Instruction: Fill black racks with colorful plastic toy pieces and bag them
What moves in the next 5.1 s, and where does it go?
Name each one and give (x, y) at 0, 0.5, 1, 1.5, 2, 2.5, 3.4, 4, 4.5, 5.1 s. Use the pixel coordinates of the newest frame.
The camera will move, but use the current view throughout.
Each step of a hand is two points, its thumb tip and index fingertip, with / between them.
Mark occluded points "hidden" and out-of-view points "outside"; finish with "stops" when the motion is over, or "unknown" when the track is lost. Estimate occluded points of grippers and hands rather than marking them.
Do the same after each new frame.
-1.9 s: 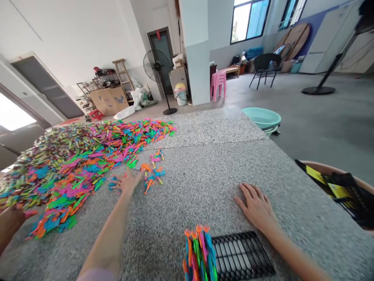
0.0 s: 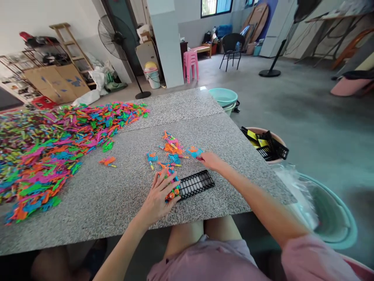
blue and orange toy gun: (195, 153) (196, 176) (180, 191) hidden hidden hidden hidden hidden hidden hidden
blue toy gun: (175, 159) (175, 159) (175, 159) (174, 158) (175, 185) (173, 184) hidden hidden hidden hidden
orange and blue toy gun: (168, 169) (168, 169) (168, 169) (168, 169) (168, 169) (168, 169) (187, 193) (187, 194) (181, 194) (177, 193)
left hand: (177, 195)/(181, 183) (175, 197)/(178, 187) (178, 196)/(181, 181) (173, 196)/(178, 188) (169, 198)/(176, 192) (171, 197)/(176, 192) (172, 198)/(177, 191) (172, 197)/(177, 190) (173, 194)/(179, 180) (173, 200)/(176, 181)
right hand: (201, 160)/(200, 163) (189, 194)/(189, 193) (181, 197)/(179, 193) (183, 160)/(182, 156) (176, 185)/(174, 185) (173, 180)/(170, 179) (181, 199)/(182, 197) (181, 200)/(180, 198) (181, 198)/(178, 196) (181, 199)/(177, 194)

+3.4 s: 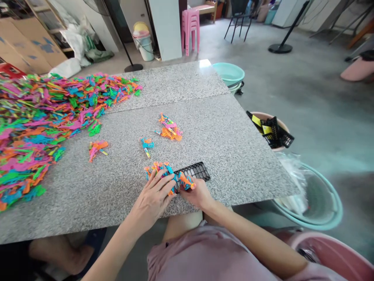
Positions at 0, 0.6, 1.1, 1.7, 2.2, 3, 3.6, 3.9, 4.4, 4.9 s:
orange and blue toy gun: (186, 182) (184, 183) (179, 183) (175, 182) hidden hidden hidden hidden hidden hidden
orange and pink toy gun: (174, 135) (174, 135) (174, 135) (174, 135) (174, 135) (175, 155) (146, 146) hidden hidden hidden
left hand: (172, 192)/(177, 184) (172, 191)/(177, 184) (173, 189)/(179, 172) (172, 194)/(176, 174) (168, 189)/(174, 178) (164, 193)/(170, 186) (142, 141)/(142, 139) (86, 133)/(81, 130) (146, 131)/(141, 124) (156, 131)/(156, 130)
right hand: (181, 190)/(181, 188) (181, 191)/(180, 189) (181, 189)/(177, 187) (181, 190)/(176, 185) (182, 184)/(172, 178) (182, 152)/(176, 153) (174, 145)/(171, 142) (196, 146)/(196, 141) stops

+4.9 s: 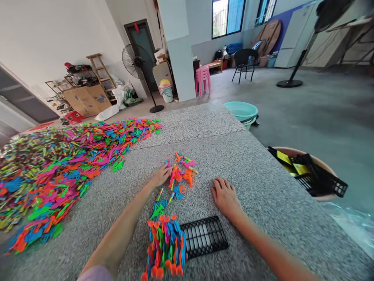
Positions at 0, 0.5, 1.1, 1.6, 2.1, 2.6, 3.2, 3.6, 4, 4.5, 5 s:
orange toy gun: (188, 177) (206, 192) (206, 193) (241, 220) (199, 214) (189, 215) (185, 220) (183, 224) hidden hidden hidden
blue toy gun with orange trim: (178, 191) (178, 191) (178, 191) (178, 191) (178, 191) (178, 191) (178, 191) (178, 191) (178, 191) (204, 192) (214, 190)
left hand: (173, 171)/(173, 168) (178, 258)/(185, 230) (181, 266)/(184, 249) (179, 261)/(184, 248) (179, 262)/(183, 249) (178, 263)/(184, 250) (175, 261)/(187, 253) (176, 259)/(188, 250) (184, 264)/(189, 247) (183, 256)/(186, 243) (183, 260)/(186, 245)
right hand: (213, 189)/(213, 184) (216, 196)/(203, 188) (206, 193)/(203, 186) (255, 227)/(253, 224) (196, 235)/(194, 219) (182, 226)/(180, 214) (183, 229)/(177, 219) (180, 229)/(178, 217) (181, 225)/(175, 218) (208, 200)/(204, 196) (210, 209)/(211, 208)

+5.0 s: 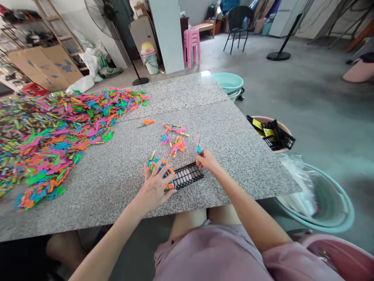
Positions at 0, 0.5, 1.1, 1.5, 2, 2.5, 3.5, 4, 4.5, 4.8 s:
blue toy gun with orange trim: (199, 149) (181, 175) (175, 176) hidden hidden hidden hidden hidden hidden hidden
pink and orange toy gun: (175, 148) (175, 148) (175, 148) (175, 148) (174, 146) (173, 143) (187, 158) (169, 164) stops
orange and pink toy gun: (181, 145) (181, 145) (181, 145) (181, 145) (184, 143) stops
left hand: (173, 187)/(175, 180) (171, 190)/(176, 175) (175, 184)/(172, 170) (179, 183)/(180, 172) (176, 184)/(175, 180) (176, 184)/(174, 182) stops
right hand: (195, 160)/(195, 159) (179, 186)/(179, 179) (178, 183)/(177, 178) (178, 184)/(175, 179) (179, 156)/(177, 157) (173, 144)/(171, 141) (180, 167)/(179, 167) (171, 170)/(169, 171) (169, 170)/(168, 173) (184, 155)/(186, 149)

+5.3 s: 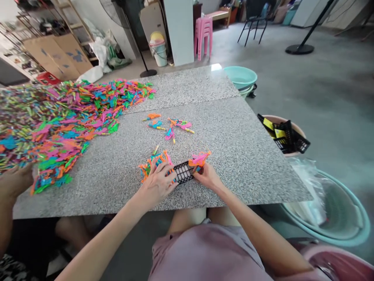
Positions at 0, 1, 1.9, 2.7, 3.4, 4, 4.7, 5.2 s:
orange and pink toy gun: (199, 160) (195, 164) (181, 175) hidden hidden hidden hidden hidden
pink and green toy gun: (186, 126) (186, 126) (186, 126) (184, 127) (191, 157) (169, 163) (169, 164) hidden
pink and blue toy gun: (170, 134) (170, 134) (170, 134) (170, 134) (170, 134) (170, 134) (170, 134) (183, 142)
left hand: (175, 182)/(176, 178) (173, 180)/(177, 163) (173, 180)/(177, 161) (176, 180)/(178, 172) (172, 184)/(174, 177) (173, 183)/(178, 174) (169, 180)/(176, 171) (171, 180)/(174, 173)
right hand: (193, 173)/(193, 170) (185, 174)/(187, 174) (181, 180)/(179, 177) (187, 135)/(189, 129) (183, 165)/(181, 159) (169, 165)/(167, 165) (170, 164)/(166, 159) (183, 150)/(182, 150)

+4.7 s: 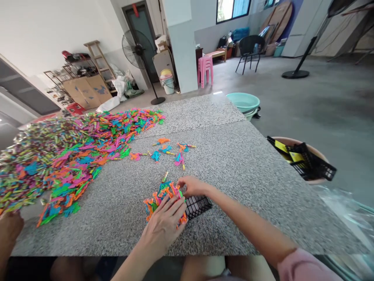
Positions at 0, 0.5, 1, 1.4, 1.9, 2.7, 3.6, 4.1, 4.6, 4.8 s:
pink and blue toy gun: (179, 159) (193, 168) (194, 203) (195, 201) (185, 205) hidden hidden hidden hidden hidden
orange, blue and pink toy gun: (183, 148) (183, 148) (183, 148) (183, 148) (183, 148) (194, 151) (180, 193) hidden hidden hidden
green and blue toy gun: (164, 186) (164, 186) (164, 186) (164, 186) (164, 186) (164, 186) (164, 186) (168, 181) (200, 206) (190, 215)
left hand: (181, 216)/(188, 205) (182, 215)/(185, 206) (182, 215)/(186, 203) (181, 213)/(184, 203) (182, 214)/(188, 194) (175, 220)/(183, 208) (175, 220)/(182, 211) (169, 236)/(180, 224) (174, 237)/(183, 225) (174, 235)/(181, 227)
right hand: (180, 193)/(176, 186) (193, 177)/(192, 177) (191, 213)/(191, 209) (191, 210)/(192, 209) (189, 211)/(184, 206) (198, 164)/(195, 161) (179, 196)/(178, 197) (173, 176)/(171, 178) (191, 226)/(194, 224) (186, 231)/(187, 228)

